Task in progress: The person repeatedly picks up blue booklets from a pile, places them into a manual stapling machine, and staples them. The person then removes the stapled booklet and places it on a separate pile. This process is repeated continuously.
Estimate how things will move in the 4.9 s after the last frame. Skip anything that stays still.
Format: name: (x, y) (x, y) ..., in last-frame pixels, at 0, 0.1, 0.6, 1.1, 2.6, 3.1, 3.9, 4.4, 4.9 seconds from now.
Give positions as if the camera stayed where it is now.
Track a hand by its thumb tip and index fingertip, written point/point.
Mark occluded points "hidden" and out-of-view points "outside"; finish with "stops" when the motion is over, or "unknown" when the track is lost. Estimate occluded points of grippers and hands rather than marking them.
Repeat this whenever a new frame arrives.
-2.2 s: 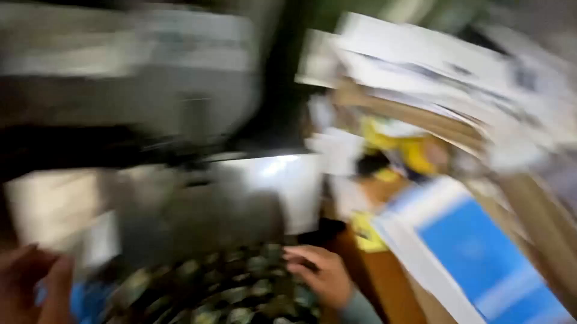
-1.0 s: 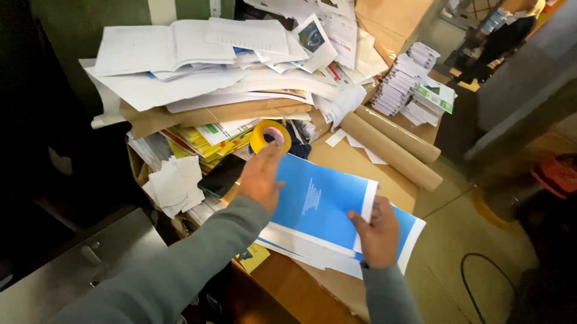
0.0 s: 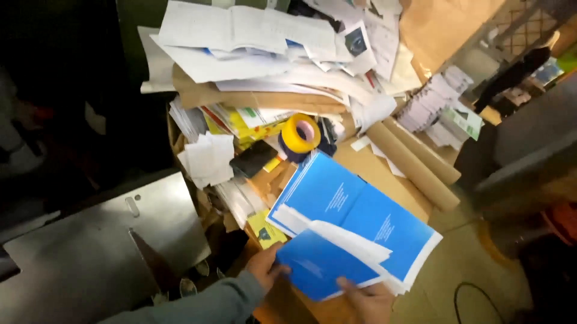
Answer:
blue booklet: (326, 261) (328, 264) (256, 267) (199, 211) (36, 281) (3, 311) (113, 321) stops
blue booklet: (389, 230) (389, 230) (389, 230) (389, 230) (389, 230) (389, 230) (389, 230) (418, 246) (480, 284)
left hand: (289, 263)/(293, 249) (283, 253)/(279, 258) (196, 286)/(196, 283) (87, 237)/(91, 249) outside outside (279, 242)/(296, 231) (367, 242)/(371, 226) (413, 261)/(420, 252)
right hand: (342, 277)/(353, 255) (363, 281)/(369, 279) (276, 268)/(279, 258) (263, 215)/(259, 203) (6, 236)/(11, 235) (16, 318)/outside (358, 239)/(359, 227) (432, 253)/(435, 257) (487, 291)/(479, 288)

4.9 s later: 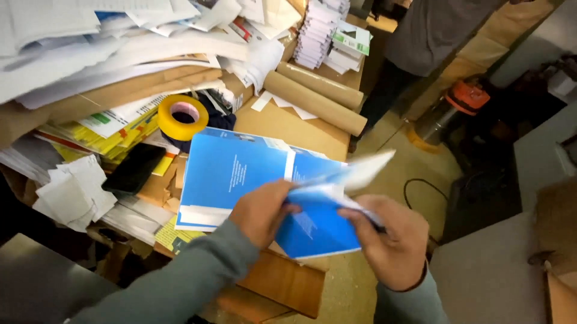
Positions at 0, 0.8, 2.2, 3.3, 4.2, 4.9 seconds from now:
blue booklet: (326, 212) (245, 269) outside outside outside (178, 286)
left hand: (296, 206)/(299, 194) (220, 263)/(220, 248) outside outside (188, 304)/(199, 278) (229, 295)/(232, 284)
right hand: (348, 209)/(342, 209) (264, 268)/(274, 248) outside/(15, 233) outside outside (200, 279)/(184, 269)

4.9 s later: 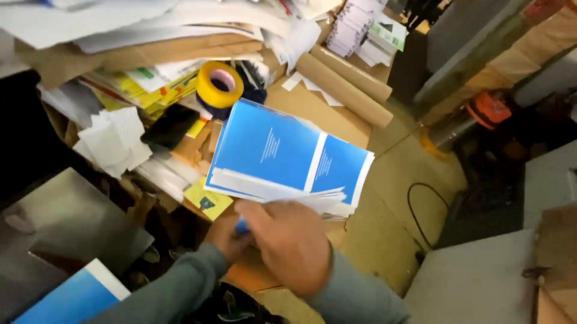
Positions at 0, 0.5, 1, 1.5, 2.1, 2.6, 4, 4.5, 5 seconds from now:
blue booklet: (77, 297) (77, 297) (77, 297) (77, 297) (77, 297) (77, 297) (77, 297) (77, 297) outside
blue booklet: (245, 223) (252, 230) (253, 213) (253, 246) (83, 214) (25, 255) outside outside outside
left hand: (254, 256)/(255, 247) (253, 243)/(257, 234) (253, 230)/(260, 214) (215, 250)/(211, 236) outside outside outside outside outside
right hand: (254, 225)/(244, 213) (260, 228)/(256, 210) (264, 225)/(254, 200) (273, 231)/(270, 213) (140, 186)/(160, 164) (32, 208)/(36, 204) outside outside outside

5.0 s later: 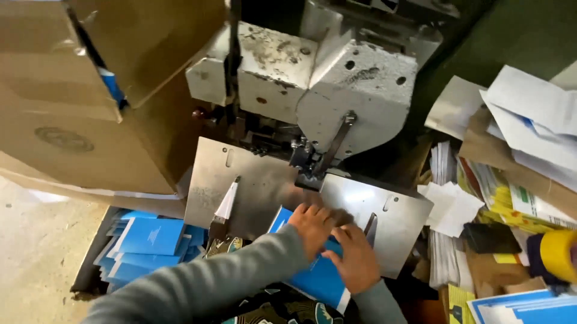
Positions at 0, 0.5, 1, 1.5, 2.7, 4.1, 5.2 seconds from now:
blue booklet: (307, 270) (313, 267) (51, 212) (139, 233) hidden hidden hidden
blue booklet: (308, 263) (309, 262) (41, 211) (139, 232) hidden hidden hidden
blue booklet: (532, 310) hidden hidden hidden outside outside (381, 231)
left hand: (329, 251)/(329, 222) (290, 268)/(283, 244) (27, 240)/(37, 249) (184, 270)/(177, 267) outside outside (363, 222)/(365, 216)
right hand: (325, 253)/(332, 230) (316, 262)/(324, 253) (288, 269)/(284, 242) (339, 294)/(336, 270) outside outside (442, 241)/(435, 234)

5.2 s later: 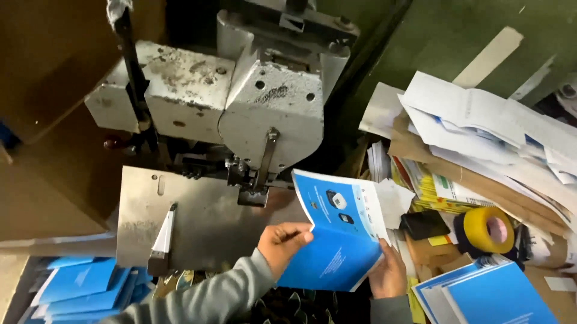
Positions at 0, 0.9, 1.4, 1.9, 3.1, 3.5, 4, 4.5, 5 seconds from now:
blue booklet: (335, 236) (338, 251) (348, 260) (348, 266) (378, 288) outside outside outside outside
left hand: (311, 234)/(313, 228) (307, 252)/(301, 257) (307, 262)/(306, 264) (312, 268)/(304, 264) (325, 268)/(306, 261) outside/(420, 319) outside outside outside
right hand: (383, 239)/(378, 232) (395, 252)/(390, 244) (412, 261)/(407, 258) (412, 269)/(402, 265) (439, 303)/(450, 319) outside outside outside outside

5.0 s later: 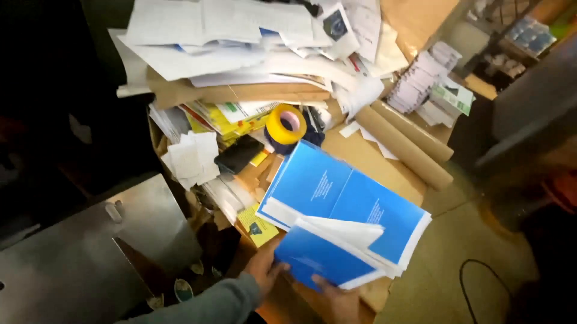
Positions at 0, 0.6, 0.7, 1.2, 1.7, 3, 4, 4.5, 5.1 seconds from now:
blue booklet: (329, 254) (307, 272) (299, 268) (196, 289) (108, 259) outside outside outside hidden
left hand: (285, 262)/(285, 231) (253, 268)/(254, 268) (247, 269)/(246, 272) (122, 305)/(130, 307) (29, 248)/(22, 278) outside outside outside (264, 222)/(281, 209)
right hand: (314, 278)/(339, 256) (329, 283)/(333, 273) (307, 275)/(313, 266) (242, 242)/(261, 266) (153, 200)/(165, 186) outside outside outside (355, 233)/(358, 223)

